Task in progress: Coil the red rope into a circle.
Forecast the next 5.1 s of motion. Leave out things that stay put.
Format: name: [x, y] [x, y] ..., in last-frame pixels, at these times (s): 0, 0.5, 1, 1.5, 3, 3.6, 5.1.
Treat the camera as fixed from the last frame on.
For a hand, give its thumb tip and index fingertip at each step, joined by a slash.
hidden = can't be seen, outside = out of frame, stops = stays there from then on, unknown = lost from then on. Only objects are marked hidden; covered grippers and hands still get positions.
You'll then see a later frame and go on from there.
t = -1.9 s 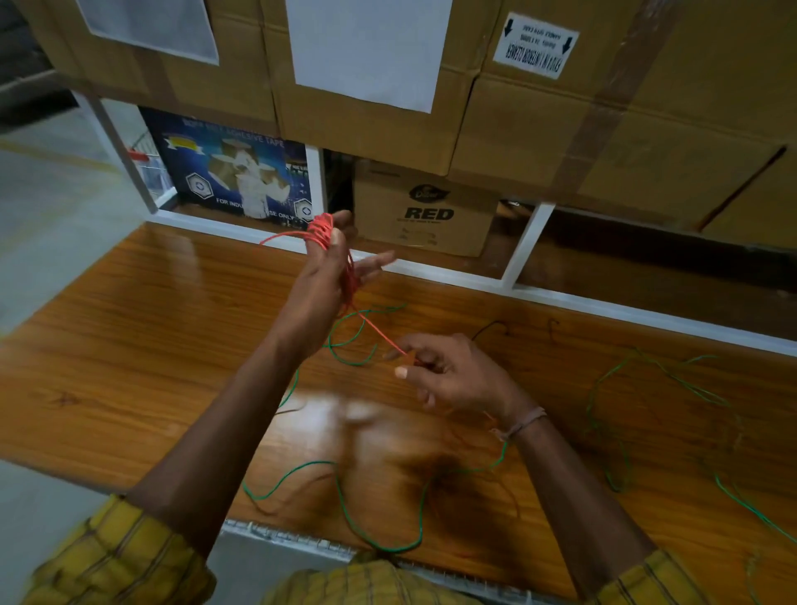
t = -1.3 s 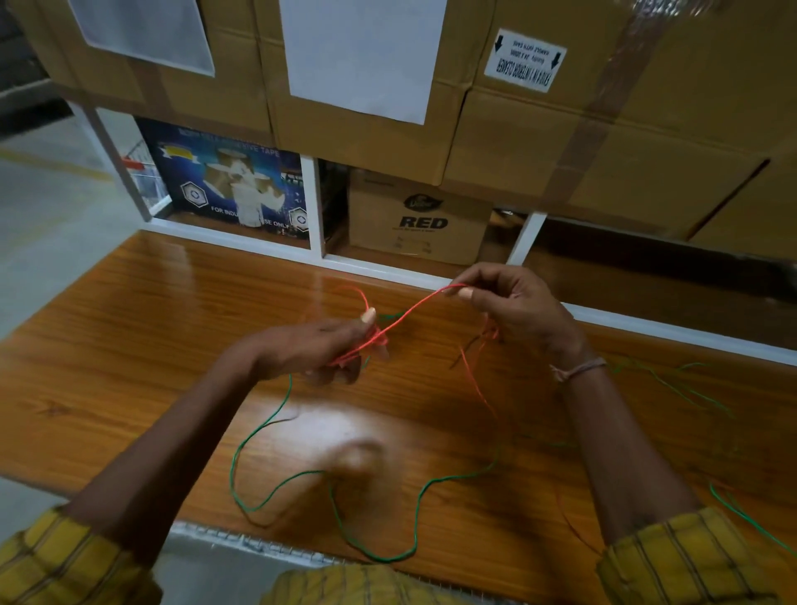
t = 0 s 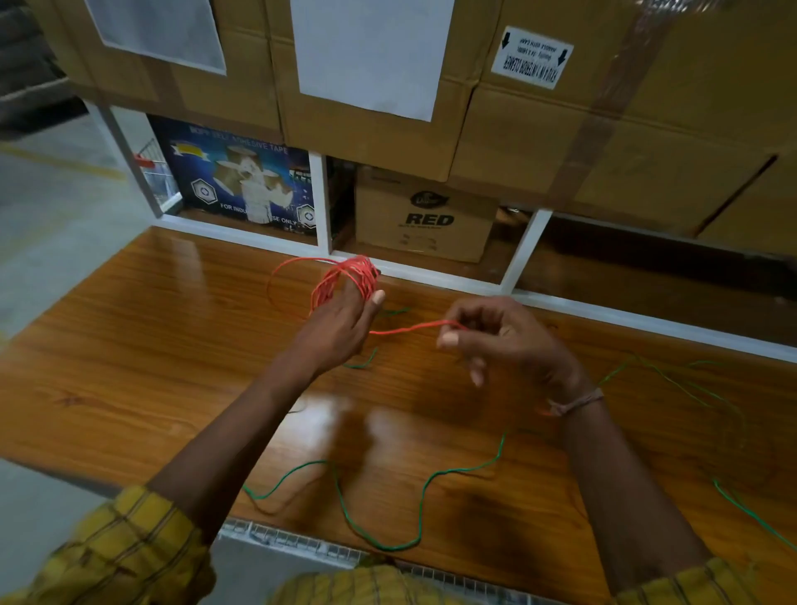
red rope: [347, 278] [387, 323] [366, 262] [414, 333] [482, 375] [424, 297] [425, 267]
left hand: [380, 291]/[367, 283] [388, 291]/[437, 317] [380, 241]/[382, 234] [441, 341]/[418, 358] [488, 347]/[511, 374] [397, 253]/[433, 264] [448, 259]/[464, 287]
right hand: [442, 336]/[442, 340] [457, 309]/[455, 335] [434, 400]/[426, 402] [540, 356]/[534, 356] [551, 296]/[540, 308] [468, 416]/[464, 428] [467, 425]/[459, 417]

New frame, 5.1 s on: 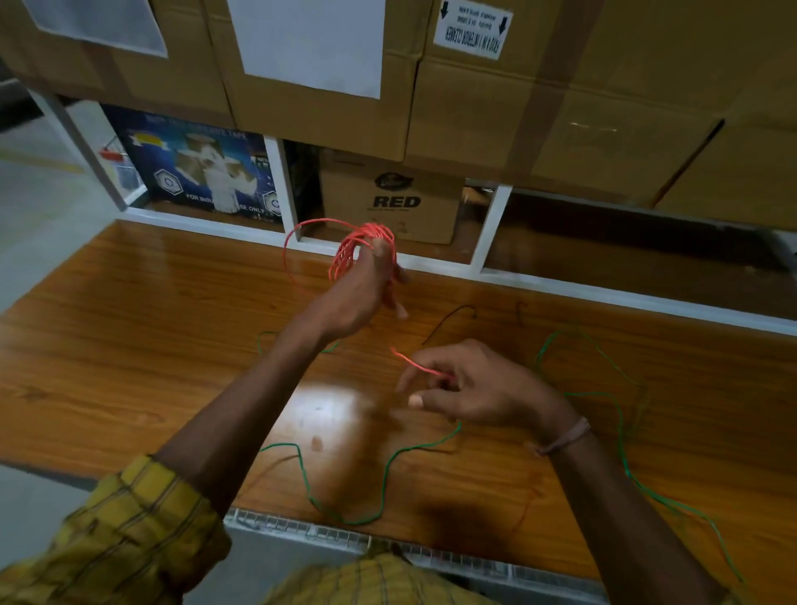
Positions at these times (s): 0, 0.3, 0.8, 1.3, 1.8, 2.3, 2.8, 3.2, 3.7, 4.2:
red rope: [364, 244] [381, 301] [370, 269] [331, 267] [356, 356] [328, 272] [340, 276] [369, 332] [387, 357] [376, 342]
left hand: [382, 235]/[411, 263] [396, 290]/[402, 351] [294, 211]/[422, 246] [362, 267]/[376, 285] [329, 284]/[407, 369] [276, 219]/[361, 248] [351, 260]/[383, 294] [401, 357]/[373, 357] [385, 353]/[378, 377] [329, 255]/[364, 307]
right hand: [411, 398]/[405, 391] [483, 286]/[481, 293] [421, 319]/[413, 340] [410, 370]/[408, 372] [460, 258]/[444, 295] [352, 390]/[367, 413] [366, 323]/[373, 324] [403, 305]/[419, 327] [414, 326]/[383, 329] [404, 337]/[407, 342]

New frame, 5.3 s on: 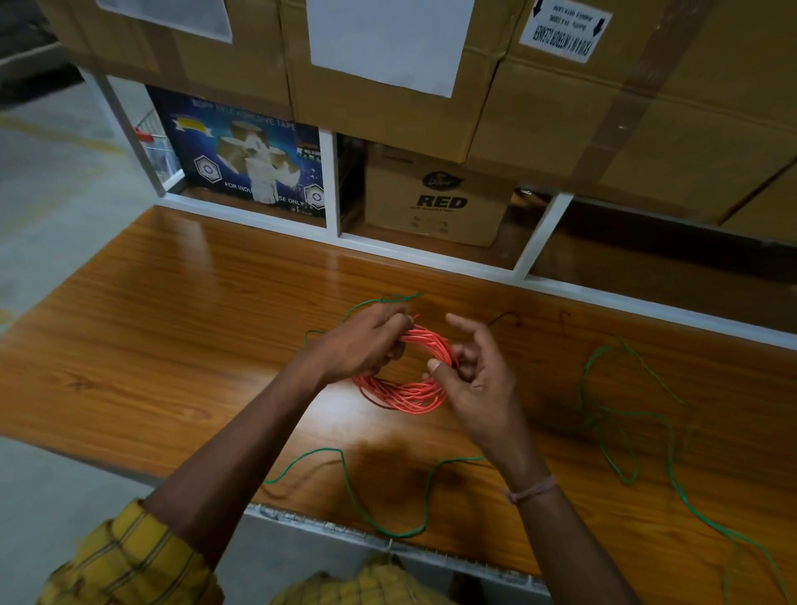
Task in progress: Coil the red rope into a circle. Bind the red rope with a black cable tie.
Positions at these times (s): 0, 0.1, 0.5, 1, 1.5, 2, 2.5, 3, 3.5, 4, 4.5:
red rope: [407, 371] [402, 367] [408, 367] [469, 363] [456, 374] [422, 371] [402, 358] [409, 350] [414, 352] [423, 352] [430, 353]
black cable tie: [502, 316] [502, 316] [502, 316] [502, 316] [502, 316] [464, 322] [466, 305] [409, 339] [417, 300] [435, 293] [438, 297]
left hand: [410, 315]/[409, 340] [402, 309]/[401, 323] [411, 305]/[406, 347] [473, 314]/[459, 350] [444, 328]/[446, 352] [410, 324]/[416, 342] [390, 313]/[393, 334] [403, 305]/[404, 327] [403, 302]/[411, 330] [418, 307]/[433, 314] [423, 304]/[438, 316]
right hand: [431, 361]/[446, 316] [425, 360]/[442, 326] [441, 355]/[441, 322] [494, 350]/[491, 318] [497, 328]/[495, 331] [476, 348]/[485, 346] [505, 309]/[491, 301] [449, 348]/[442, 344] [447, 334]/[445, 342] [451, 336]/[450, 342] [458, 343]/[448, 337]

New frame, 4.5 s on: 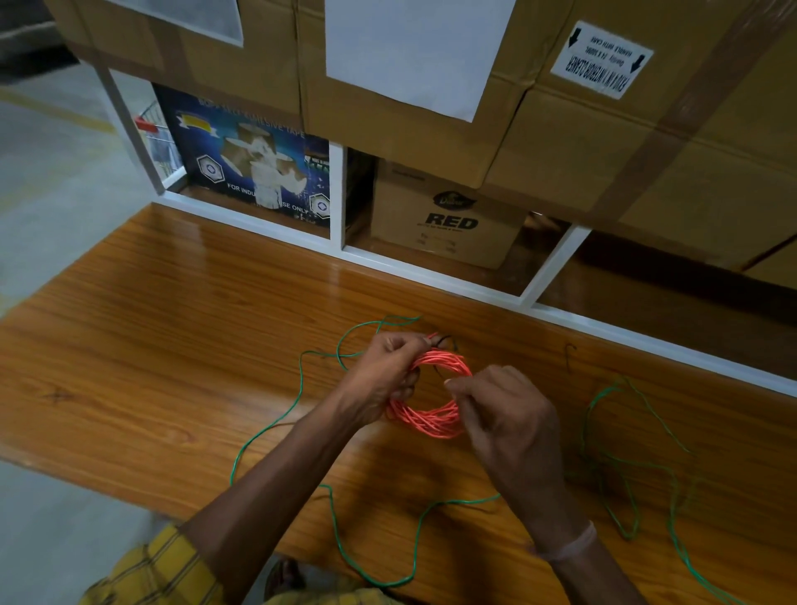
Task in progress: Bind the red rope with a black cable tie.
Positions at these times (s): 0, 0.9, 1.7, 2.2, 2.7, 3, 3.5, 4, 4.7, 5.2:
red rope: [431, 393] [432, 407] [430, 406] [427, 404] [427, 403] [426, 401] [424, 404] [424, 410] [423, 415] [423, 421]
black cable tie: [446, 341] [469, 343] [444, 377] [443, 376] [444, 376] [447, 364] [451, 357] [457, 356] stops
left hand: [428, 340]/[443, 352] [436, 340]/[446, 355] [426, 332]/[434, 350] [427, 331]/[438, 348] [432, 332]/[442, 351] [433, 331]/[443, 342] [433, 336]/[444, 339] [436, 337]/[436, 357] [434, 341]/[440, 361] [437, 344]/[436, 370]
right hand: [463, 392]/[453, 385] [470, 348]/[476, 335] [454, 358]/[450, 345] [453, 353]/[449, 341] [456, 353]/[454, 342] [460, 352]/[457, 344] [463, 359]/[460, 349] [469, 363]/[465, 352] stops

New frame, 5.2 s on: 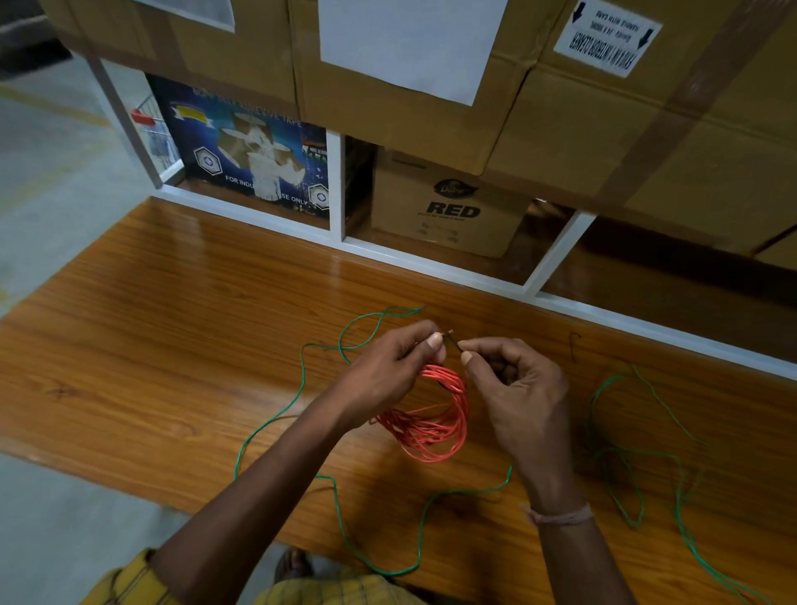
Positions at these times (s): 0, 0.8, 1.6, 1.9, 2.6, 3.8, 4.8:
red rope: [425, 413] [423, 415] [426, 412] [437, 396] [444, 396] [443, 414] [465, 375]
black cable tie: [458, 352] [455, 376] [464, 356] [453, 361] [458, 370] [468, 319] [467, 310]
left hand: [438, 334]/[438, 361] [446, 344]/[459, 360] [450, 339]/[450, 363] [446, 322]/[457, 341] [466, 351]/[461, 348] [461, 363]/[463, 364] [469, 339]/[464, 339]
right hand: [470, 356]/[464, 347] [458, 357]/[468, 342] [480, 323]/[481, 327] [472, 328]/[480, 330] [472, 332]/[479, 331] [469, 321]/[469, 317] [505, 360]/[478, 373]

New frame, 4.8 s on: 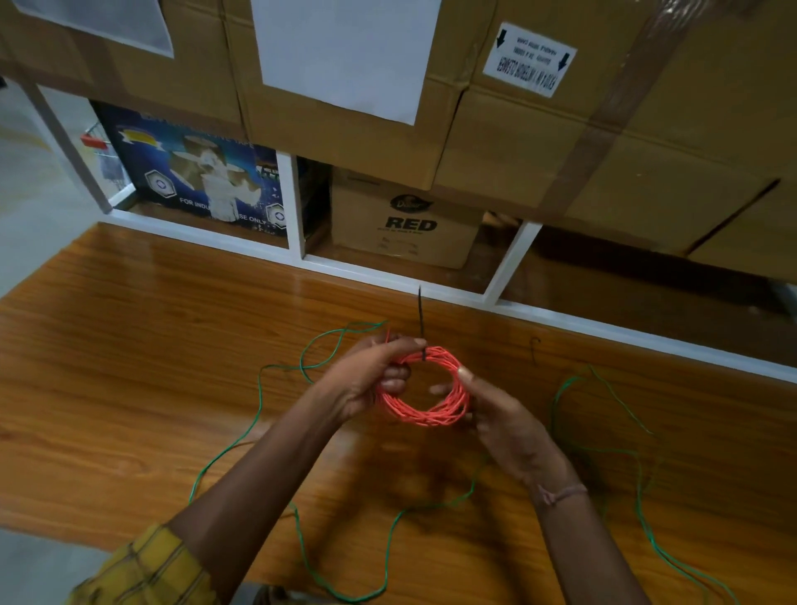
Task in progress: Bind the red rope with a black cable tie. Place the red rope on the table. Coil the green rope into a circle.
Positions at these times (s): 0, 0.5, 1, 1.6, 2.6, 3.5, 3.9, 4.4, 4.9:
red rope: [422, 387] [488, 326] [465, 319] stops
black cable tie: [421, 322] [481, 304] [446, 281] [442, 291] stops
green rope: [389, 543] [389, 543] [389, 543] [389, 543] [400, 551] [393, 548] [400, 546] [402, 541] [381, 497]
left hand: [424, 350]/[419, 351] [474, 310]/[481, 313] [458, 303]/[458, 308] [421, 388]/[418, 381] [316, 406]/[324, 380] [377, 412]/[381, 410] [421, 467]/[427, 455] [391, 475]/[408, 465] [319, 420]/[329, 387]
right hand: [456, 370]/[434, 383] [511, 316]/[505, 328] [497, 322]/[489, 319] [447, 377]/[443, 351] [339, 385]/[343, 394] [405, 497]/[396, 490] [451, 479]/[450, 482] [446, 476]/[432, 478] [439, 578]/outside

